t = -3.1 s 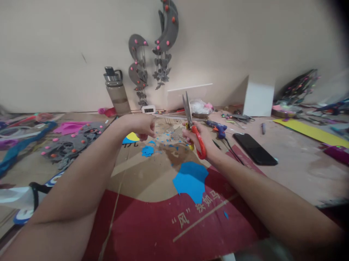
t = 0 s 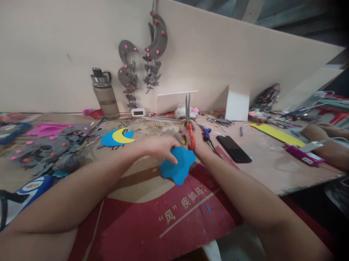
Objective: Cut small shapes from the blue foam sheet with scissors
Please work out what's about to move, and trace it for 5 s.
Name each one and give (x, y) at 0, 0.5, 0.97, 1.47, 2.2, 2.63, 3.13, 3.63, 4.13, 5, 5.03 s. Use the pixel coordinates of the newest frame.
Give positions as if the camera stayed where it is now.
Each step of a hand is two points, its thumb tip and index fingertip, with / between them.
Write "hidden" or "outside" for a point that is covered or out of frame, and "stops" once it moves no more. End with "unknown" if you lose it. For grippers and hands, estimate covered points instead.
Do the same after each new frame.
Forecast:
red and yellow handled scissors: hidden (172, 143) (161, 143) (161, 143) (161, 143) (158, 138) (176, 140) (175, 122) (157, 91) (178, 95) (178, 94)
large blue foam sheet: (178, 165) (137, 87) (129, 75) (122, 68) (122, 69) (135, 86) (143, 97) (140, 96) (143, 99) (153, 98) (153, 98)
left hand: (177, 163)/(174, 156) (135, 87)/(137, 87) (127, 71)/(130, 69) (119, 65)/(127, 64) (119, 65)/(125, 64) (136, 83)/(136, 80) (143, 93)/(142, 91) (142, 93)/(140, 90) (146, 96)/(142, 92) (160, 106)/(156, 107) (160, 106)/(155, 107)

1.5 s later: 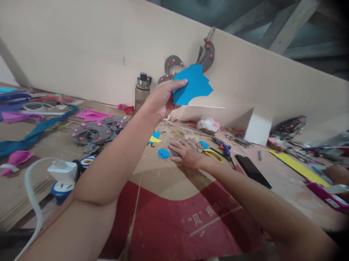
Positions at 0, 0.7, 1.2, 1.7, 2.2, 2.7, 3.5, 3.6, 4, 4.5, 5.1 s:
red and yellow handled scissors: (204, 151) (204, 151) (210, 148) (211, 150) (221, 136) (226, 111) (238, 117) (239, 116) (246, 115) (231, 116) (230, 115)
large blue foam sheet: (191, 85) (189, 85) (190, 100) (189, 108) (186, 107) (187, 110) (195, 110) (196, 110) (201, 111) (188, 97) (186, 95)
left hand: (187, 82)/(187, 79) (186, 81)/(185, 79) (192, 96)/(188, 93) (191, 104)/(188, 102) (189, 104)/(185, 100) (191, 107)/(185, 102) (202, 118)/(194, 117) (201, 118)/(194, 117) (203, 116)/(195, 116) (189, 102)/(182, 100) (189, 100)/(180, 98)
right hand: (173, 158)/(169, 147) (182, 167)/(180, 155) (193, 152)/(188, 151) (206, 159)/(203, 150) (205, 143)/(203, 139) (202, 115)/(204, 113) (207, 119)/(209, 115) (208, 118)/(209, 115) (209, 118)/(210, 116) (202, 117)/(200, 119) (197, 123)/(191, 125)

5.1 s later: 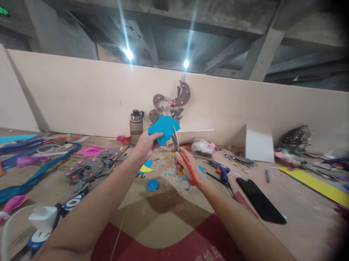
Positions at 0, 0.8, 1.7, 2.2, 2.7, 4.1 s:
large blue foam sheet: (164, 129) (166, 132) (165, 133) (165, 133) (169, 136) (170, 138)
right hand: (175, 153)/(173, 155) (174, 154)/(173, 155) (174, 154)/(173, 157) (175, 153)/(174, 157) (177, 153)/(173, 156) (176, 163)/(175, 156)

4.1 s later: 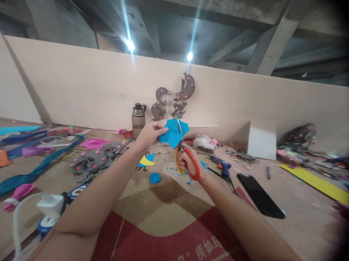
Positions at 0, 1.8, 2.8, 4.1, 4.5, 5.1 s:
red and yellow handled scissors: (183, 149) (191, 156) (200, 161) (195, 164) (205, 157) (199, 162)
large blue foam sheet: (173, 132) (173, 161) (186, 200) stops
small angular blue foam piece: hidden hidden (180, 160) (174, 153) (184, 145) (186, 141)
left hand: (171, 130)/(164, 130) (179, 157)/(174, 157) (183, 158)/(180, 154) (175, 155)/(171, 155) (186, 147)/(180, 147) (190, 143)/(185, 143)
right hand: (178, 157)/(178, 151) (184, 156)/(187, 158) (194, 158)/(195, 159) (186, 168)/(188, 159) (197, 158)/(199, 150) (193, 160)/(192, 163)

